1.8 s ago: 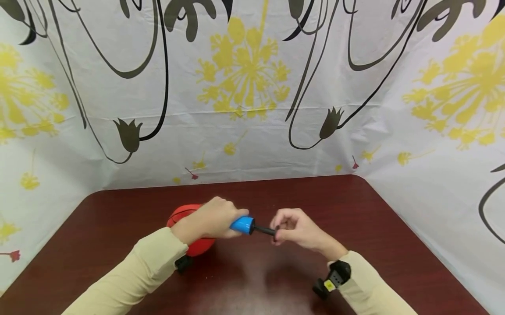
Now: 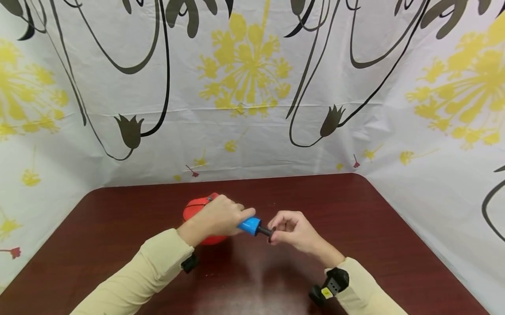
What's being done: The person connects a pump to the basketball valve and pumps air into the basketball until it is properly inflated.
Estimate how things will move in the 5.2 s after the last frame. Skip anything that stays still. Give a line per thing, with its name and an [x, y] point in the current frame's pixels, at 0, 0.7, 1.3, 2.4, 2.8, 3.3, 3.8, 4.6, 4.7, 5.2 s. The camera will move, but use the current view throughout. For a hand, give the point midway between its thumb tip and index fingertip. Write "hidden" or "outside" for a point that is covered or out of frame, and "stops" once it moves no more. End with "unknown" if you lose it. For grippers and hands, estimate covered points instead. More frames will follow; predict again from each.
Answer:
small red basketball: [208, 219] [200, 217] [191, 213] [201, 216] [192, 213] [195, 219] [206, 216] [201, 213] [197, 213] [194, 209]
left hand: [252, 224] [251, 215] [249, 214] [253, 219] [251, 217] [248, 220] [254, 219] [252, 216] stops
right hand: [277, 236] [275, 229] [287, 231] [287, 236] [297, 237] [302, 242] [278, 231] [278, 229] [286, 233] [276, 228]

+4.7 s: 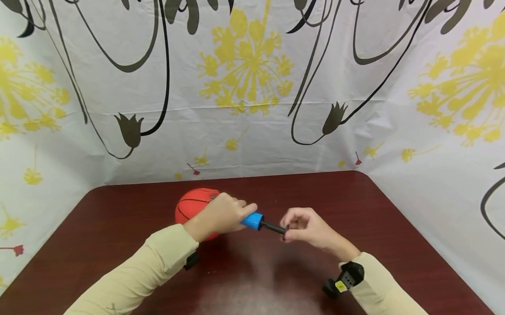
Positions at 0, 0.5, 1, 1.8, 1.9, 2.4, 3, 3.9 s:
right hand: [292, 233] [281, 229] [313, 237] [316, 235] [309, 235] [311, 235] [287, 231] [302, 237]

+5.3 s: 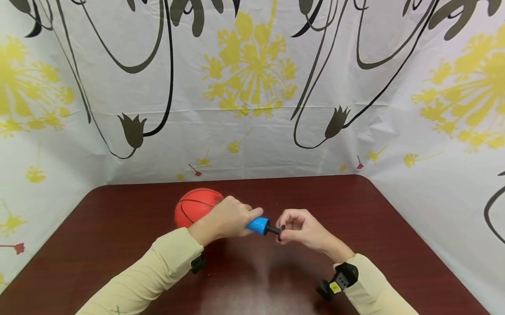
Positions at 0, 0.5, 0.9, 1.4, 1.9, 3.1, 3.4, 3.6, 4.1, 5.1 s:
blue hand pump with black plunger: [260, 225] [254, 222] [249, 221] [254, 224] [252, 226] [247, 224] [254, 227] [253, 232] [250, 226] [257, 227]
small red basketball: [200, 214] [193, 216] [190, 217] [197, 215] [192, 217] [189, 220] [192, 219] [196, 220] [186, 219] [202, 221]
right hand: [289, 235] [296, 234] [305, 236] [281, 234] [297, 243] [307, 245] [294, 241] [280, 241] [307, 241] [284, 236]

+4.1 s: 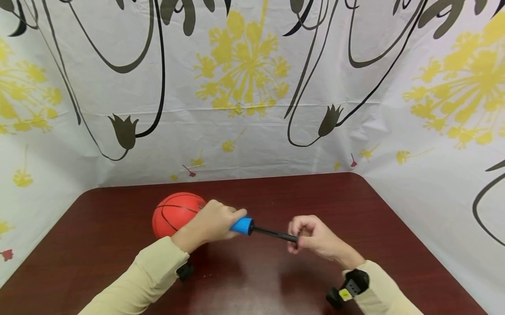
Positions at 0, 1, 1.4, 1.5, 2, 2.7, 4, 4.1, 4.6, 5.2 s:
blue hand pump with black plunger: [244, 226] [251, 226] [240, 223] [244, 225] [246, 230] [249, 230] [255, 228] [255, 230] [253, 234] [240, 227]
small red basketball: [179, 220] [195, 222] [181, 221] [181, 222] [189, 227] [189, 222] [196, 219] [194, 221] [192, 216] [176, 216]
left hand: [246, 225] [253, 226] [244, 223] [247, 225] [248, 231] [250, 230] [257, 229] [255, 229] [252, 230] [244, 228]
right hand: [301, 240] [278, 235] [308, 237] [297, 237] [299, 247] [297, 244] [282, 237] [290, 239] [284, 246] [303, 247]

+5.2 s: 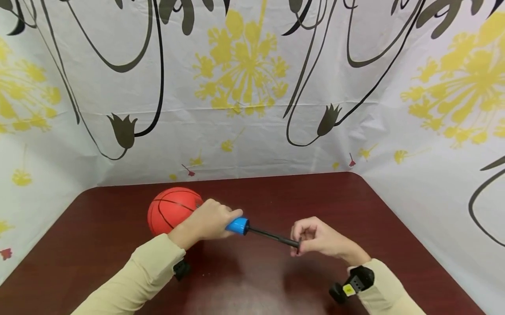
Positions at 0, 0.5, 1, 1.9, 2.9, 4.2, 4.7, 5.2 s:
small red basketball: [175, 215] [183, 220] [188, 223] [184, 224] [173, 223] [183, 225] [185, 225] [175, 226]
right hand: [301, 246] [291, 240] [275, 237] [276, 243] [296, 241] [280, 242] [278, 242] [302, 245]

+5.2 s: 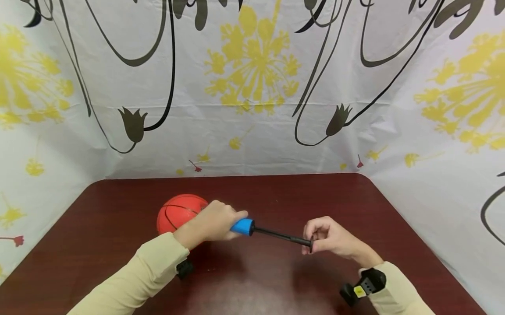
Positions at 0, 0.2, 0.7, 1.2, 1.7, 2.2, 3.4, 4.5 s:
blue hand pump with black plunger: [245, 227] [253, 227] [246, 223] [258, 231] [252, 232] [238, 226] [251, 228] [247, 226]
small red basketball: [183, 221] [193, 222] [188, 225] [194, 222] [187, 228] [181, 232] [194, 229] [186, 226]
left hand: [248, 229] [253, 229] [249, 226] [257, 233] [253, 234] [242, 231] [254, 233] [250, 228]
right hand: [311, 246] [291, 242] [311, 242] [287, 242] [289, 244] [305, 244] [280, 238] [313, 241]

